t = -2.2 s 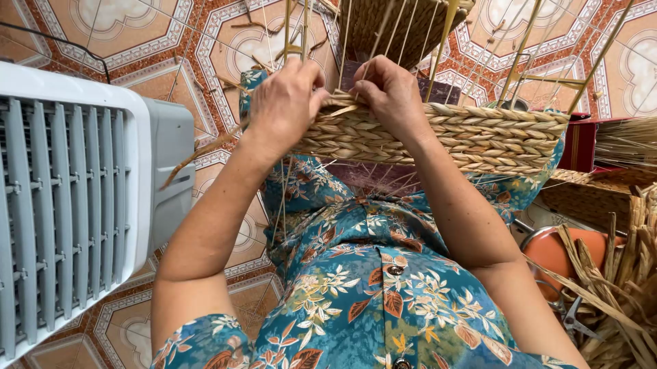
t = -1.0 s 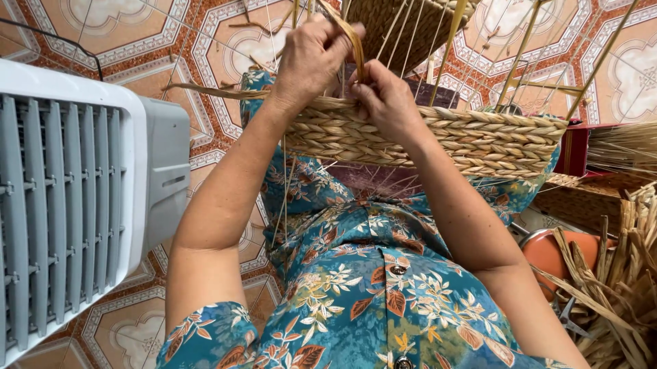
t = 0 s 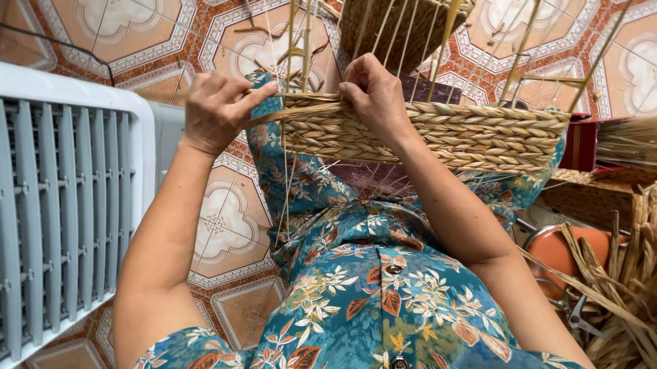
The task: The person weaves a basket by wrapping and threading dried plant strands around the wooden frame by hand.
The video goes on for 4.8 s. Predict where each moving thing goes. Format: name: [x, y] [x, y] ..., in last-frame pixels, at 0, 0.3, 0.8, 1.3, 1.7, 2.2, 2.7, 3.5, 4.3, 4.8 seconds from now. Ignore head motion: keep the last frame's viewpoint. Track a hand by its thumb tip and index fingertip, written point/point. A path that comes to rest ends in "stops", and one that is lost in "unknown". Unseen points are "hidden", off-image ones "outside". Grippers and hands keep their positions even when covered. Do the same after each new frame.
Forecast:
brown dried strand with hooked tip: [282, 115] [260, 122] [260, 122] [260, 122] [260, 122] [260, 122] [260, 122] [233, 115] [248, 114] [310, 80]
long pale dried strand: hidden hidden hidden outside [460, 176] [223, 58] [189, 75] [131, 105] [147, 91] [129, 87]
left hand: [259, 95]/[274, 88] [198, 106]/[206, 82] [209, 90]/[212, 72] [201, 96]/[207, 80] [391, 119]/[403, 92] outside/[39, 15] unknown
right hand: [343, 83]/[350, 77] [561, 119]/[559, 106] outside outside [449, 120]/[455, 105] [425, 92]/[418, 88] [359, 85]/[352, 73] [345, 109]/[350, 105] [336, 65]/[342, 67] [316, 83]/[315, 72]

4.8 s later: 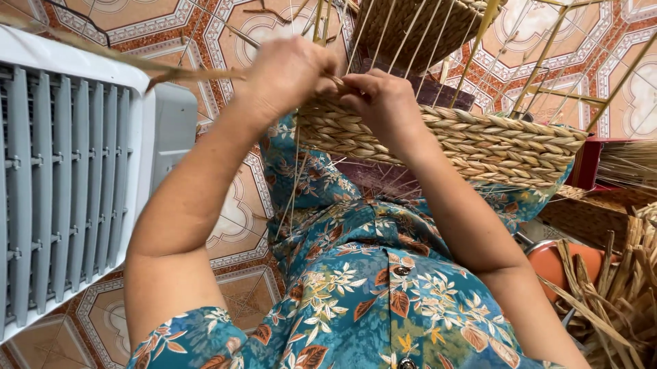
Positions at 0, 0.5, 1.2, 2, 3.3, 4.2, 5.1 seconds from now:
brown dried strand with hooked tip: [334, 80] [341, 19] [321, 90] [220, 70] [193, 125] [208, 91] [325, 20]
long pale dried strand: [154, 70] [158, 69] [142, 87] [207, 37] [178, 70] [286, 87] [269, 157]
left hand: [332, 88]/[331, 73] [338, 64]/[348, 72] [318, 85]/[305, 56] [310, 71]/[313, 62] [294, 90]/[279, 73] [284, 94]/[278, 77] [304, 68]/[311, 63]
right hand: [349, 87]/[349, 77] [354, 80]/[355, 71] [342, 79]/[342, 72] [326, 90]/[329, 77] [328, 73]/[327, 70] [307, 87]/[300, 76] [314, 68]/[318, 63]

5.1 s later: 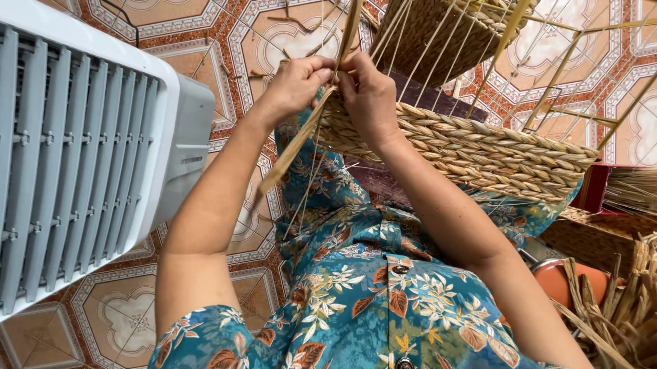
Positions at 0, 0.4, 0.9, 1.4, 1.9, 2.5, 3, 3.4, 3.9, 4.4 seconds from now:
partly woven basket on yellow frame: [454, 147] [453, 149] [444, 146] [445, 147] [443, 135] [447, 144] [445, 136] [442, 135] [445, 151] [445, 151]
brown dried strand with hooked tip: [351, 26] [364, 48] [288, 72] [290, 58] stops
long pale dried strand: [287, 154] [293, 153] [290, 173] [290, 173] [301, 170] [277, 169] [277, 167] [272, 174] stops
left hand: [330, 70]/[337, 66] [319, 62]/[330, 69] [271, 44]/[276, 51] outside [321, 92]/[325, 88] [330, 102]/[324, 94] [328, 102]/[323, 93] [326, 101]/[320, 91] [339, 102]/[330, 80] [478, 172]/[487, 152]
right hand: [341, 71]/[346, 66] [343, 82]/[339, 78] [504, 129]/[495, 122] [656, 215]/[656, 208] outside outside outside outside outside unknown

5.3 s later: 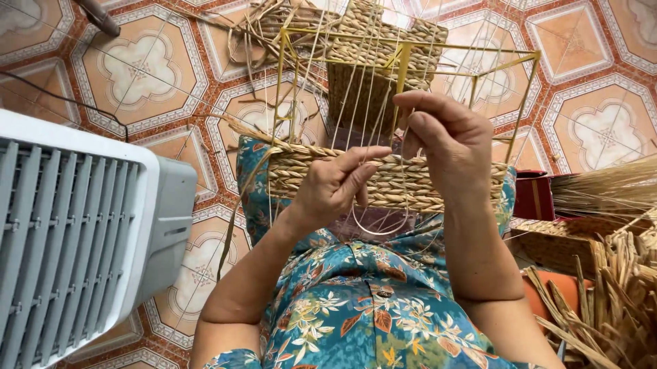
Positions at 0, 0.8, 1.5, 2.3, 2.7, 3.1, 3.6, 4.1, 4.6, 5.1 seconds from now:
partly woven basket on yellow frame: [388, 179] [388, 179] [388, 179] [388, 179] [388, 179] [383, 178] [395, 178] [397, 175] stops
long pale dried strand: [234, 210] [234, 210] [234, 210] [252, 179] [261, 164] [135, 202] [145, 173] [139, 172] [140, 154] [204, 159]
thin pale reed stick: [380, 232] [380, 242] [354, 139] [352, 105] [311, 96] [268, 86] [264, 93] [268, 86] [272, 79] [269, 84]
left hand: [373, 165]/[387, 147] [363, 154]/[372, 150] [281, 118]/[294, 122] [240, 149]/[250, 141] [255, 173]/[267, 180] [251, 167]/[243, 151] [278, 164]/[271, 157] [276, 151]/[268, 155] [270, 145]/[272, 145] [274, 143]/[273, 134]
right hand: [410, 116]/[401, 99] [371, 130]/[364, 129] [382, 170]/[383, 166] [421, 65]/[419, 69] unknown

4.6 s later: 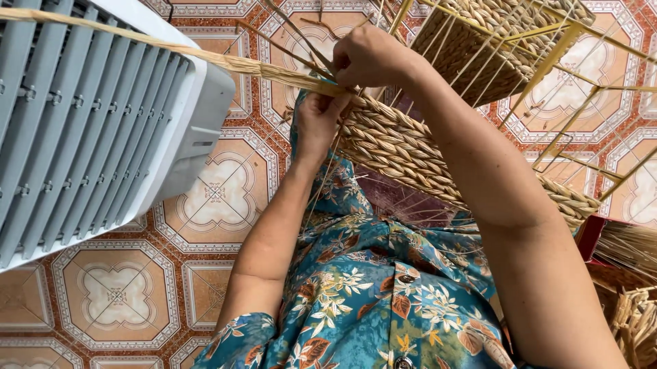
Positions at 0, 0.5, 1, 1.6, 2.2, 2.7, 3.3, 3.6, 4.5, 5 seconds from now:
long pale dried strand: [200, 54] [266, 83] [297, 72] [279, 62] [423, 97] [469, 218] [468, 229] [486, 237] [470, 211] [467, 212]
left hand: [346, 95]/[348, 95] [350, 92]/[351, 81] [361, 91]/[369, 87] [355, 76]/[347, 85] [354, 86]/[361, 70] [373, 89]/[376, 85] [381, 75]/[381, 79] [383, 91]/[396, 92] [370, 58]/[365, 64] [376, 62]/[375, 54]
right hand: [340, 78]/[341, 69] [353, 70]/[349, 67] [377, 70]/[382, 64] [385, 101]/[385, 81] [430, 137]/[429, 98] [457, 221]/[450, 217] [395, 73]/[392, 72] [406, 95]/[425, 86] [420, 123]/[420, 115] [415, 140]/[414, 117]

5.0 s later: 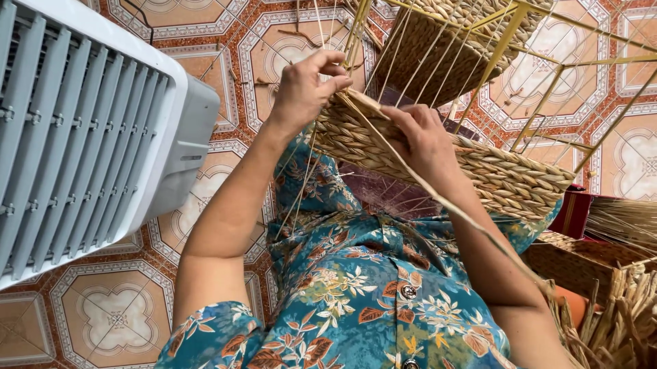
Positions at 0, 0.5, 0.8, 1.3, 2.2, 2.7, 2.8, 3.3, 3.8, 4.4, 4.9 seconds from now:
long pale dried strand: [441, 200] [495, 80] [405, 34] [401, 105] [473, 124] [441, 43] [455, 54] [412, 145] [395, 129] [392, 132] [392, 135]
left hand: [341, 66]/[339, 59] [367, 95]/[366, 94] [354, 86]/[354, 87] [362, 93]/[365, 95] [375, 75]/[372, 59] [379, 88]/[376, 84] [377, 88]/[377, 85] [379, 101]/[390, 98] [327, 58]/[330, 60] [330, 94]/[329, 92] [327, 93]/[320, 86]
right hand: [385, 136]/[381, 114] [409, 90]/[401, 71] [382, 72]/[377, 68] [424, 68]/[415, 63] [394, 134]/[399, 124] [399, 99]/[401, 95] [398, 87]/[401, 85] [406, 103]/[418, 92] [403, 121]/[408, 118] [403, 122]/[409, 119] [410, 123]/[421, 123]

